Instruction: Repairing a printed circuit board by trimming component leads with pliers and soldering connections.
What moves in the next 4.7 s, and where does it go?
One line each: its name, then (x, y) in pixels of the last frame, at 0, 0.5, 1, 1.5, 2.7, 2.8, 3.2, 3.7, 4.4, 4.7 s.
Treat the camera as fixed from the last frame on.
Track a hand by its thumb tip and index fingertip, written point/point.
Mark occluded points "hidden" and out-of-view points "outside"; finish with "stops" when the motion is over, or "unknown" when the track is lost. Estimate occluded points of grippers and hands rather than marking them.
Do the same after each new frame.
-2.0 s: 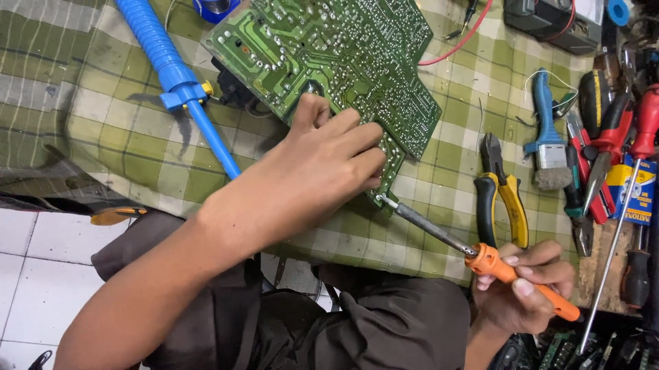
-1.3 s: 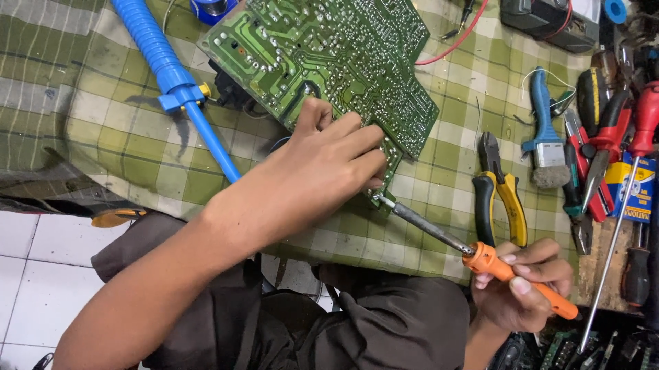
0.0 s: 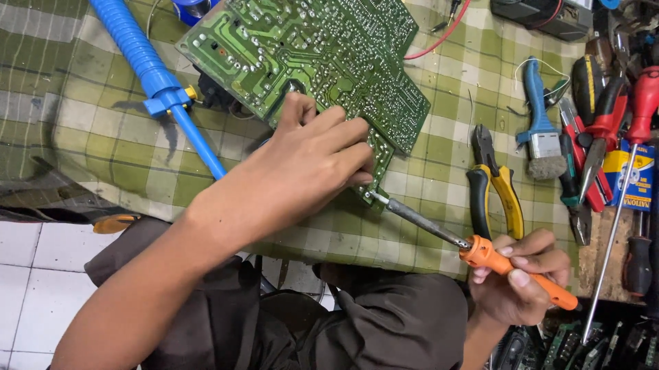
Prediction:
orange-handled soldering iron: (478, 252) (476, 252) (476, 252) (475, 252) (479, 252) (476, 251) (477, 252) (478, 253) (512, 248) (589, 249)
left hand: (363, 172)/(344, 175) (364, 173)/(343, 178) (361, 170)/(345, 174) (361, 171)/(343, 176) (339, 171)/(343, 177) (342, 172)/(342, 177) (336, 171)/(344, 177) (339, 171)/(345, 178) (161, 49)/(157, 49) (306, 206)/(292, 194)
right hand: (515, 273)/(517, 271) (514, 271)/(516, 272) (515, 273)/(518, 271) (512, 273)/(516, 272) (516, 271)/(518, 273) (513, 272)/(515, 273) (516, 272)/(516, 274) (516, 273)/(518, 274) (553, 281)/(553, 277) (613, 294)/(617, 289)

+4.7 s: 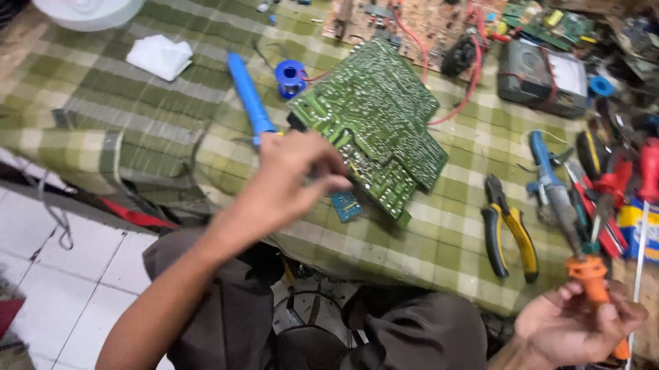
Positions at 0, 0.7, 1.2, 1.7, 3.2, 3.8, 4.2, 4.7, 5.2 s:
orange-handled soldering iron: (585, 267) outside outside (579, 259) (593, 270) (601, 283) (503, 254) (507, 254) (452, 292)
blue solder spool: (291, 78) (291, 78) (291, 78) (289, 82) (320, 36) (420, 235) (401, 260) (367, 218) (367, 209)
left hand: (351, 185)/(344, 175) (461, 210)/(490, 196) (293, 110)/(288, 100) (285, 100)/(309, 56) (317, 127)/(288, 40) (437, 261)/(438, 198) (408, 292)/(416, 247) (366, 234)/(377, 199) (358, 220)/(371, 196)
right hand: (610, 307)/(615, 304) outside outside (579, 289)/(581, 289) (585, 296)/(577, 294) (566, 304)/(579, 295) (440, 302)/(454, 281) (496, 291)/(495, 283) (466, 323)/(474, 325)

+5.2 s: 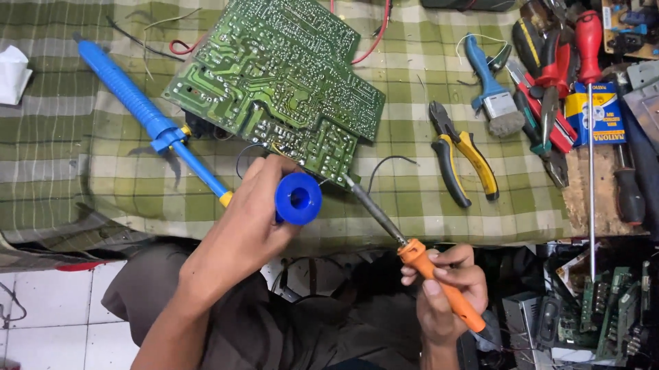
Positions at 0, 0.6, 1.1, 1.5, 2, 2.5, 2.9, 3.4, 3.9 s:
orange-handled soldering iron: (413, 252) (403, 249) (402, 252) (402, 252) (398, 254) (387, 261) stops
blue solder spool: (297, 198) (294, 195) (298, 192) (299, 193) (301, 192) (246, 176) (276, 197) (299, 196) (300, 197)
left hand: (291, 213)/(297, 182) (291, 213)/(295, 185) (288, 213)/(293, 185) (294, 208)/(294, 188) (287, 209)/(293, 188) (257, 189)/(240, 163) (271, 214)/(273, 185) (291, 207)/(287, 194) (293, 206)/(291, 192)
right hand: (432, 281)/(440, 278) (424, 277)/(432, 276) (421, 279)/(429, 281) (420, 280)/(429, 284) (410, 284)/(420, 286) (396, 294)/(404, 294) (388, 298)/(395, 298) (393, 294)/(402, 296) (395, 293)/(405, 297)

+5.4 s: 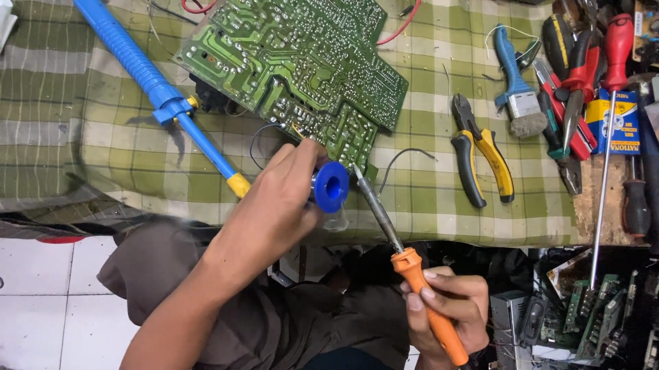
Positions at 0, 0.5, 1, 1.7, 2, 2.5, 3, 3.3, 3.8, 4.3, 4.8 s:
orange-handled soldering iron: (406, 260) (411, 256) (412, 257) (409, 262) (414, 262) (478, 259) (603, 300) (599, 299) (582, 290) (460, 260) (422, 260)
blue solder spool: (326, 187) (332, 184) (313, 178) (51, 62) (42, 54) (41, 69) stops
short black wire: (398, 153) (398, 153) (398, 153) (398, 153) (398, 153) (398, 153) (420, 153) (398, 145) (342, 124) (315, 144) (303, 150)
left hand: (315, 194)/(318, 175) (306, 194)/(322, 175) (314, 190)/(309, 161) (79, 75)/(46, 58) (75, 81)/(24, 50) (132, 216)/(113, 206) (410, 214)/(426, 177) (441, 187)/(430, 188) (358, 158)/(356, 157) (312, 166)/(306, 160) (299, 166)/(292, 162)
right hand: (415, 296)/(423, 298) (422, 287)/(431, 294) (421, 289)/(430, 295) (419, 292)/(427, 301) (426, 293)/(435, 301) (495, 298)/(507, 302) (620, 345)/(616, 345) (617, 340)/(610, 341) (600, 330)/(598, 332) (484, 293)/(493, 294) (445, 288)/(453, 295)

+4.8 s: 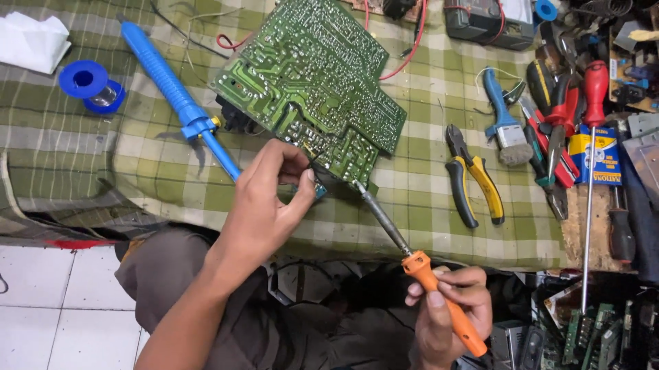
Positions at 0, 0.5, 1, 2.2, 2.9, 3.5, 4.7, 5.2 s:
short black wire: (312, 162) (315, 160) (315, 158) (318, 156) (321, 152) (324, 158) (323, 160) (325, 155)
left hand: (310, 171)/(304, 168) (311, 172)/(308, 167) (312, 171)/(310, 163) (317, 171)/(314, 160) (315, 173)/(313, 157) (312, 174)/(315, 158) (306, 175)/(317, 157) (299, 174)/(319, 152)

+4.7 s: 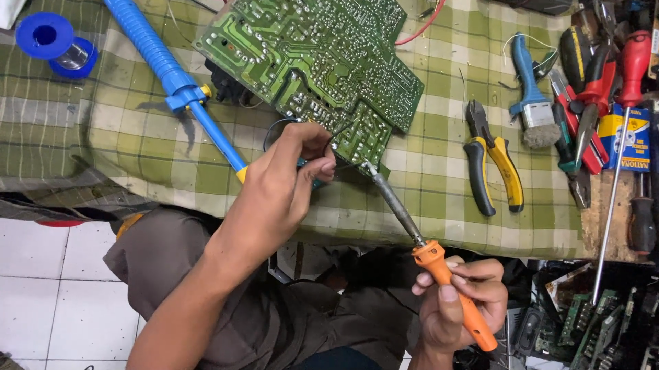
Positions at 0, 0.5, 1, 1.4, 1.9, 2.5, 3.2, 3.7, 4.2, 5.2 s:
short black wire: (329, 143) (332, 138) (333, 136) (344, 146) hidden hidden hidden hidden hidden hidden
left hand: (311, 162)/(325, 142) (304, 161)/(328, 136) (307, 159)/(330, 134) (323, 148)/(337, 147) (336, 154)/(333, 137) stops

